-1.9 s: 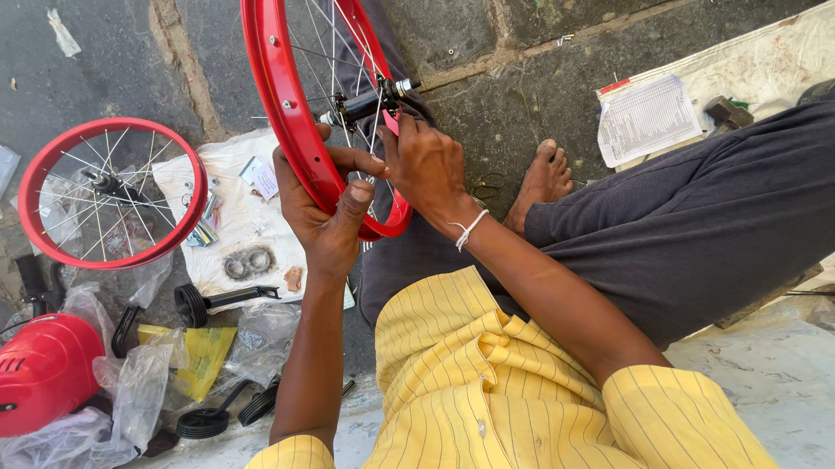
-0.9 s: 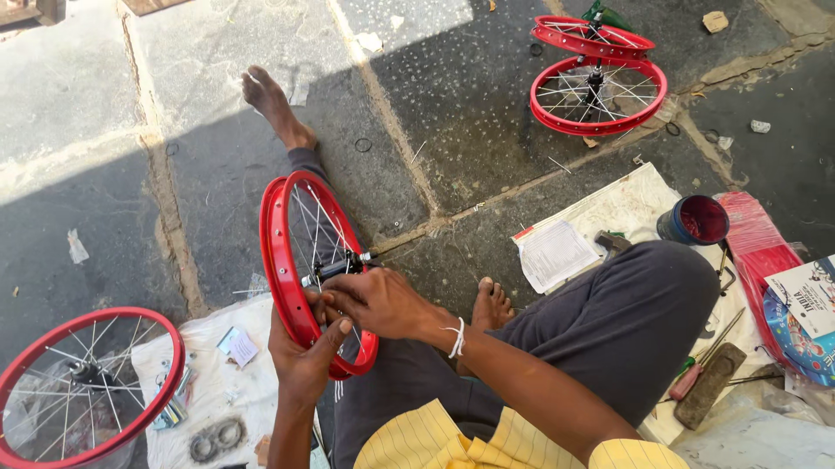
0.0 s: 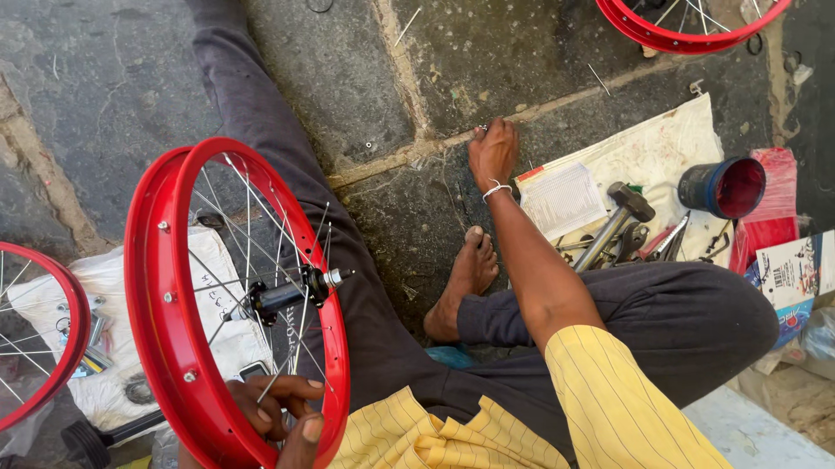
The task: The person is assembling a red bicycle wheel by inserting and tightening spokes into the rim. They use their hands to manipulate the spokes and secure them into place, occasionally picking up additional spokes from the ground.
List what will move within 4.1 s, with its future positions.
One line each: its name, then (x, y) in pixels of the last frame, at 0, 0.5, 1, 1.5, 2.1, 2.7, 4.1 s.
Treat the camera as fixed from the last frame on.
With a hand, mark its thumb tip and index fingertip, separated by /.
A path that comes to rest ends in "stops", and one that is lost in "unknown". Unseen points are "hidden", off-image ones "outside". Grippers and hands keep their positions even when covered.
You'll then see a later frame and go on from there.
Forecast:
red spoked bicycle wheel: (241, 302) (235, 294) (222, 312) (212, 328) (284, 343) (301, 314) (307, 323)
small silver spoke nipple: (483, 128) (424, 194) (263, 373) hidden hidden hidden (258, 394)
left hand: (311, 400)/(263, 398) (327, 377)/(275, 333) (321, 371)/(270, 343) (320, 389)/(266, 352) (243, 385)/(221, 348) (220, 380)/(221, 320) (231, 400)/(227, 333)
right hand: (477, 126)/(489, 125) (461, 131)/(468, 134) (270, 373)/(264, 356) (273, 386)/(271, 370) (282, 365)/(259, 348) (307, 338)/(306, 347) (303, 365)/(302, 366)

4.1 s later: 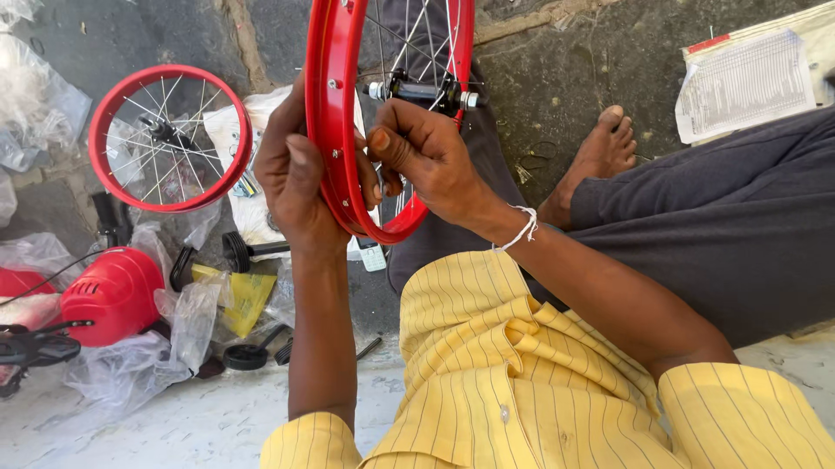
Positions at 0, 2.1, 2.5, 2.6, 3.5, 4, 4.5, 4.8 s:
red spoked bicycle wheel: (389, 89) outside outside outside outside (415, 5) (414, 2) outside
small silver spoke nipple: (335, 154) (370, 53) (394, 54) (389, 51) outside outside outside outside
small silver spoke nipple: hidden hidden outside outside (474, 21) hidden hidden hidden
left hand: (310, 141)/(313, 85) (462, 112)/(418, 99) (480, 91)/(437, 72) (480, 77)/(438, 68) (508, 22)/(471, 10) (515, 21)/(472, 13) (500, 25)/(469, 14) (491, 46)/(455, 14)
right hand: (380, 137)/(379, 156) outside outside outside (488, 19)/(481, 4) (485, 21)/(478, 8) (476, 21)/(465, 9) (471, 31)/(463, 11)

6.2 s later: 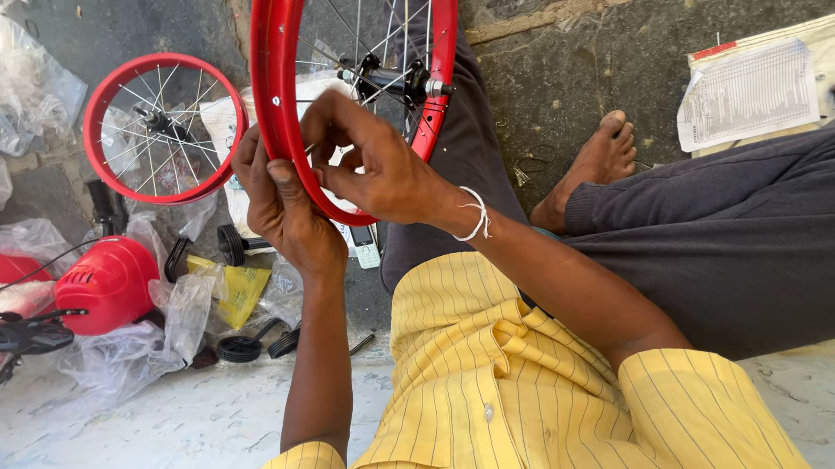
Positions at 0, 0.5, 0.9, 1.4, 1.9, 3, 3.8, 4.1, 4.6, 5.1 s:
red spoked bicycle wheel: (355, 78) (362, 80) (344, 68) (350, 50) (339, 48) (351, 50) (369, 46) (372, 46) (368, 53) (360, 50)
small silver spoke nipple: (275, 100) (282, 99) (267, 79) hidden hidden hidden hidden hidden hidden hidden
small silver spoke nipple: hidden hidden hidden (309, 79) (306, 78) (312, 73) (329, 62) (338, 64) (336, 70) (331, 62)
left hand: (283, 165)/(295, 132) (287, 161)/(291, 124) (288, 182)/(293, 156) (399, 159)/(332, 95) (402, 160)/(333, 91) (406, 154)/(348, 95) (425, 150)/(365, 82) (431, 154)/(371, 85) (426, 152)/(386, 84) (433, 160)/(403, 102)
right hand: (313, 166)/(306, 138) (312, 150)/(310, 136) (330, 160)/(327, 130) (432, 141)/(415, 120) (417, 117)/(415, 91) (437, 102)/(448, 98) (437, 105)/(448, 110) (436, 107)/(458, 79) (446, 97)/(430, 77) (415, 104)/(403, 96)

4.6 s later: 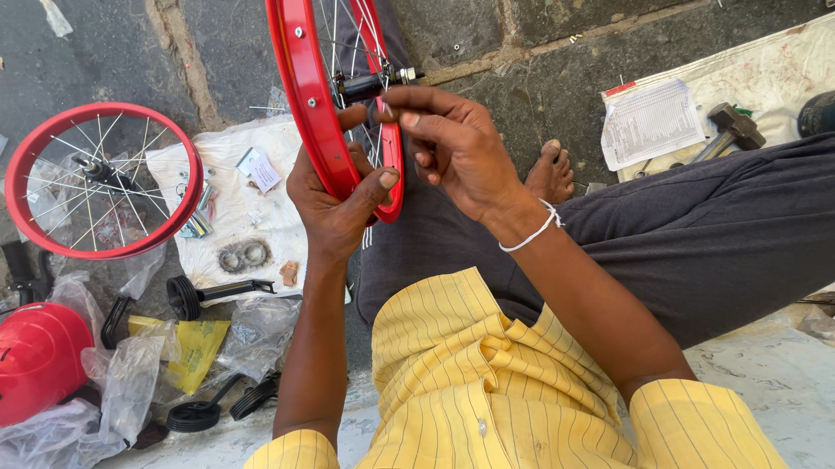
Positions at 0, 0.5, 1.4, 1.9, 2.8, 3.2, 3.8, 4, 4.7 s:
red spoked bicycle wheel: (339, 86) (333, 83) (348, 98) (315, 81) (325, 62) (346, 80) (329, 90) (325, 88) (335, 93)
small silver spoke nipple: (311, 102) (307, 95) (309, 54) (271, 54) (304, 60) (349, 55) hidden hidden hidden
left hand: (398, 170)/(356, 113) (406, 175)/(373, 128) (405, 156)/(363, 103) (374, 162)/(330, 133) (390, 143)/(352, 115) (413, 150)/(370, 105) (408, 166)/(356, 98) (408, 165)/(354, 97) (415, 156)/(363, 89)
right hand: (410, 122)/(394, 107) (382, 130)/(368, 125) (368, 122)/(378, 118) outside (561, 12)/(569, 15) outside (350, 117)/(306, 72) (357, 119)/(323, 82) (368, 118)/(361, 95)

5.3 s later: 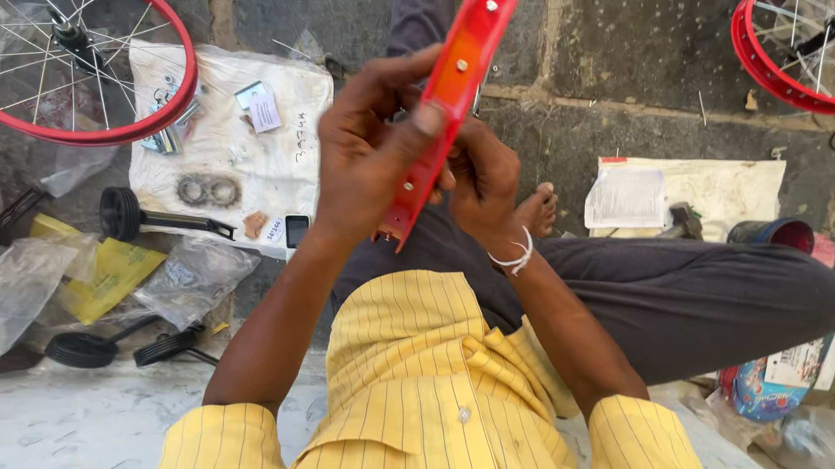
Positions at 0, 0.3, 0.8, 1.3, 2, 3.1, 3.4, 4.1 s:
red spoked bicycle wheel: (444, 111) (451, 113) (457, 112) (452, 111) (516, 78) (488, 27) (494, 40) (470, 47)
small silver spoke nipple: hidden (432, 147) (428, 147) (430, 148) (490, 107) hidden hidden hidden
small silver spoke nipple: hidden hidden hidden hidden hidden hidden outside (517, 79)
left hand: (410, 99)/(431, 59) (444, 135)/(439, 102) (442, 140)/(440, 101) (435, 135)/(435, 97) (509, 198)/(489, 143) (531, 115)/(497, 79) (554, 114)/(522, 80) (543, 114)/(525, 72)
right hand: (449, 146)/(445, 132) (445, 164)/(449, 148) (443, 162)/(446, 147) (445, 160)/(447, 143) (609, 79)/(608, 64) (618, 80)/(617, 74) outside (526, 86)/(536, 29)

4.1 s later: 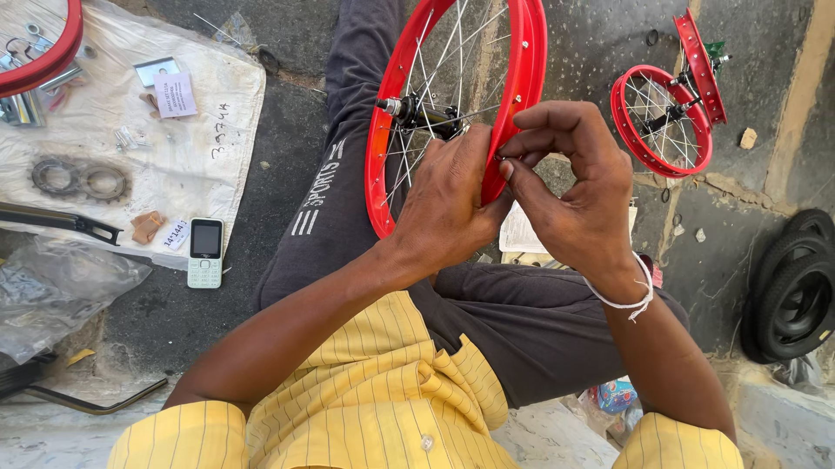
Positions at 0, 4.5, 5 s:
left hand: (512, 188)/(502, 148) (350, 151)/(366, 147) (353, 157)/(367, 151)

